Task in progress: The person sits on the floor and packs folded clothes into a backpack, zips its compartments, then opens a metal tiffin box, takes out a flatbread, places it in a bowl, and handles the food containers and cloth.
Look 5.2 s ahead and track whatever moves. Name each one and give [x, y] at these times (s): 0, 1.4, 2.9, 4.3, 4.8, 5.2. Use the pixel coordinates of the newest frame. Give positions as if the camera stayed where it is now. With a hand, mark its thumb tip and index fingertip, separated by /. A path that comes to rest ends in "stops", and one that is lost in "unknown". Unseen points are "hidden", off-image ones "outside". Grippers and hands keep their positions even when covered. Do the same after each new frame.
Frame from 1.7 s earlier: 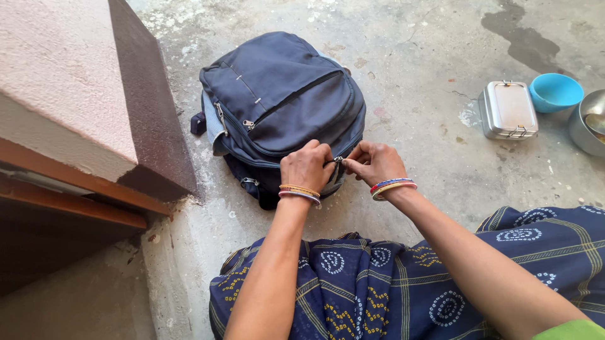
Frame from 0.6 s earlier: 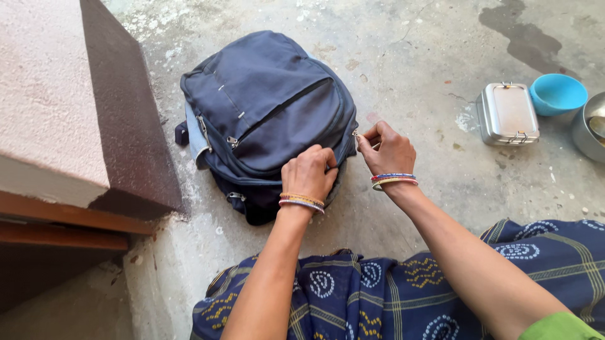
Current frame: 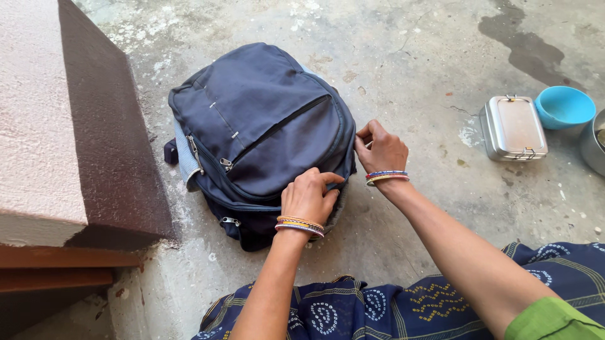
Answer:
steel tiffin box base: [511, 130] [512, 132] [469, 136] [474, 163] [458, 152] [459, 162]
steel tiffin box lid: [517, 125] [521, 124] [476, 127] [482, 156] [465, 146] [474, 155]
left hand: [336, 192]/[339, 180] [473, 167]/[479, 137] [449, 137]/[430, 122] [482, 130]/[455, 119] [439, 149]/[422, 123] [462, 135]/[431, 108]
right hand: [356, 135]/[363, 137] [484, 149]/[488, 142] [475, 142]/[500, 121] [489, 133]/[483, 127] [470, 140]/[489, 122] [455, 145]/[451, 130]

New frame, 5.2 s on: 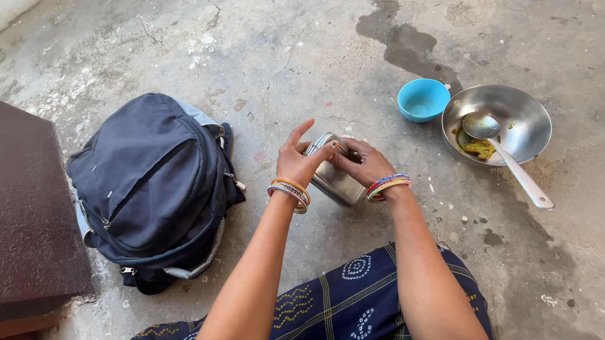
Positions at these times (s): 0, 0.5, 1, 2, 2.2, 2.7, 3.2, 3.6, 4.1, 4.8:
steel tiffin box base: [335, 173] [345, 170] [344, 174] [329, 166] [329, 166] [325, 166] [316, 178] stops
steel tiffin box lid: [340, 166] [349, 165] [348, 171] [340, 161] [341, 161] [354, 154] [356, 167] [360, 172] [357, 173] [343, 174]
folded flatbread: hidden hidden hidden hidden hidden [324, 154] [315, 168] [318, 167] [323, 168] [324, 166]
small steel inner container: hidden hidden hidden hidden hidden [326, 187] [317, 193] stops
small steel container lid: hidden hidden hidden hidden hidden [326, 184] [317, 191] stops
left hand: [333, 147]/[310, 122] [339, 144]/[332, 123] [339, 143]/[336, 131] [311, 156]/[337, 154] [312, 154]/[339, 154] [294, 155]/[327, 152] [296, 167]/[306, 166] [301, 168]/[296, 168] [310, 176]/[298, 164] [318, 176]/[305, 167]
right hand: [329, 157]/[334, 140] [352, 138]/[347, 123] [350, 138]/[345, 129] [322, 167]/[352, 120] [326, 163]/[351, 120] [357, 136]/[359, 119] [382, 144]/[374, 135] [386, 152]/[391, 137] [378, 158]/[388, 146] [349, 159]/[350, 143]

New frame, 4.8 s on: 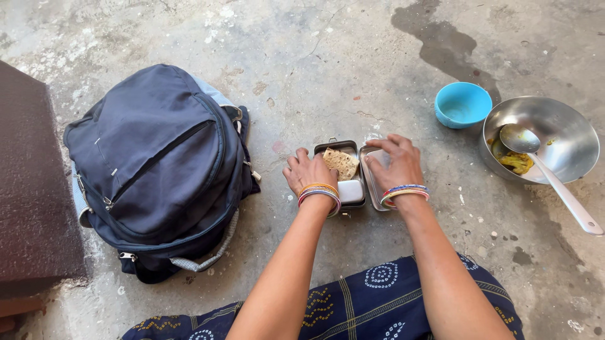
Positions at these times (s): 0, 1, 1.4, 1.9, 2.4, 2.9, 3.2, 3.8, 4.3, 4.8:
steel tiffin box lid: [379, 177] [396, 170] stops
folded flatbread: [340, 163] [419, 115] [462, 103] [463, 109] stops
small steel inner container: [349, 194] [349, 194] [349, 194] [349, 194] [341, 198] [342, 192] [339, 186] [344, 176] [392, 156] [450, 150]
small steel container lid: [349, 191] [349, 191] [349, 191] [349, 191] [340, 193] [341, 187] [338, 179] [342, 169] [390, 150] [469, 146]
left hand: [333, 173]/[320, 162] [395, 131]/[390, 100] [424, 137]/[427, 112] [344, 148]/[348, 133] [321, 183]/[322, 166] [318, 177]/[324, 164] [314, 188]/[323, 159] [318, 172]/[319, 154] [353, 140]/[377, 139] [400, 130]/[420, 124]
right hand: [369, 159]/[372, 142] [416, 125]/[416, 127] [441, 121]/[454, 114] [368, 144]/[368, 132] [340, 200]/[333, 173] [333, 201]/[337, 178] [327, 186]/[328, 167] [341, 154]/[335, 157] [376, 168]/[390, 134] [428, 160]/[440, 115]

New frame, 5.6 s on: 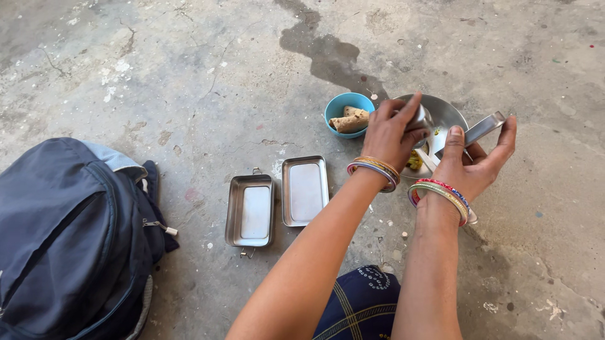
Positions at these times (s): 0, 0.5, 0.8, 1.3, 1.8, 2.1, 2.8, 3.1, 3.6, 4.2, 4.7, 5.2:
small steel inner container: [416, 123] [393, 125] [332, 169] [314, 192] [354, 178] [374, 180] [364, 182] [366, 180] [365, 180] [360, 175] [348, 162] [351, 151]
small steel container lid: [473, 134] [449, 128] [372, 156] [349, 187] [353, 194] [355, 199] stops
steel serving spoon: [430, 162] [430, 162] [430, 162] [430, 162] [430, 162] [426, 168] [448, 135] [459, 133] [456, 138] [450, 145] [440, 153] [456, 128]
left hand: [422, 135]/[418, 94] [385, 113]/[379, 92] [306, 159]/[327, 150] [291, 182]/[310, 174] [333, 164]/[349, 160] [352, 164]/[366, 161] [343, 168]/[355, 166] [346, 165]/[356, 163] [345, 165]/[356, 163] [340, 161]/[351, 157] [327, 148]/[335, 142] [329, 139]/[339, 135]
right hand: [454, 130]/[515, 120] [449, 125]/[467, 113] [383, 142]/[383, 131] [355, 177]/[357, 165] [416, 150]/[434, 137] [404, 171]/[433, 148] [466, 130]/[489, 102] [489, 139]/[516, 103] [498, 119]/[522, 95] [508, 135]/[531, 118] [506, 170]/[523, 162] [538, 129]/[563, 111]

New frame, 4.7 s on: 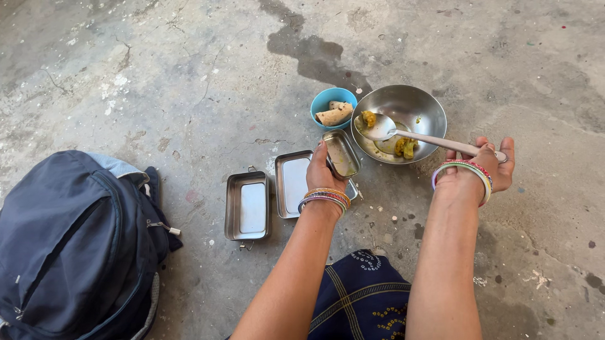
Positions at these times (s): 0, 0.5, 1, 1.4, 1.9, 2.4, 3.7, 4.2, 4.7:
small steel inner container: [340, 155] [343, 144] [341, 144] [335, 159] [337, 155] [318, 164] [310, 179] [288, 187] [272, 191]
small steel container lid: [349, 190] [349, 190] [349, 190] [349, 190] [349, 190] [349, 190] [326, 165] [303, 164] [259, 188]
steel serving spoon: [427, 139] [434, 112] [440, 103] [433, 133] stops
left hand: [320, 143]/[327, 137] [321, 134]/[330, 130] [317, 137]/[330, 134] [313, 150]/[326, 146] [314, 147]/[325, 143] [295, 155]/[306, 153] [288, 171]/[299, 167] [264, 180]/[275, 172] [256, 188]/[255, 173]
right hand: [491, 151]/[508, 142] [512, 107]/[534, 88] [519, 93]/[545, 71] [486, 133]/[512, 126] [469, 134]/[529, 113] [346, 147]/[345, 138] [334, 155]/[335, 143] [301, 163]/[300, 147] [261, 186]/[260, 164]

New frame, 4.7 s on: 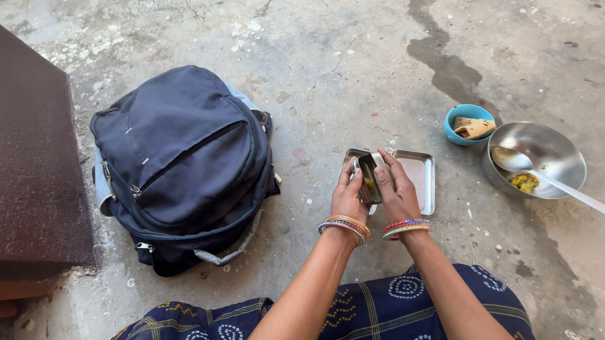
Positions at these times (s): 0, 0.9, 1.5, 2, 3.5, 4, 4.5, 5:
small steel inner container: [369, 179] [361, 177] [362, 175] [360, 173] [353, 200] [353, 205] [353, 201] [348, 203]
small steel container lid: [381, 172] [371, 176] [371, 175] [369, 172] [352, 195] [354, 200] [354, 197] [350, 200]
left hand: [357, 171]/[356, 158] [355, 173]/[351, 156] [353, 172]/[350, 151] [358, 170]/[345, 153] [341, 201]/[331, 176] [337, 223]/[347, 185] [333, 215]/[343, 184] [415, 159]/[415, 159]
right hand: [378, 170]/[379, 151] [365, 179]/[369, 152] [367, 179]/[369, 151] [360, 181]/[363, 151] [357, 211]/[353, 183] [364, 217]/[353, 185] [364, 214]/[348, 184] [414, 171]/[414, 170]

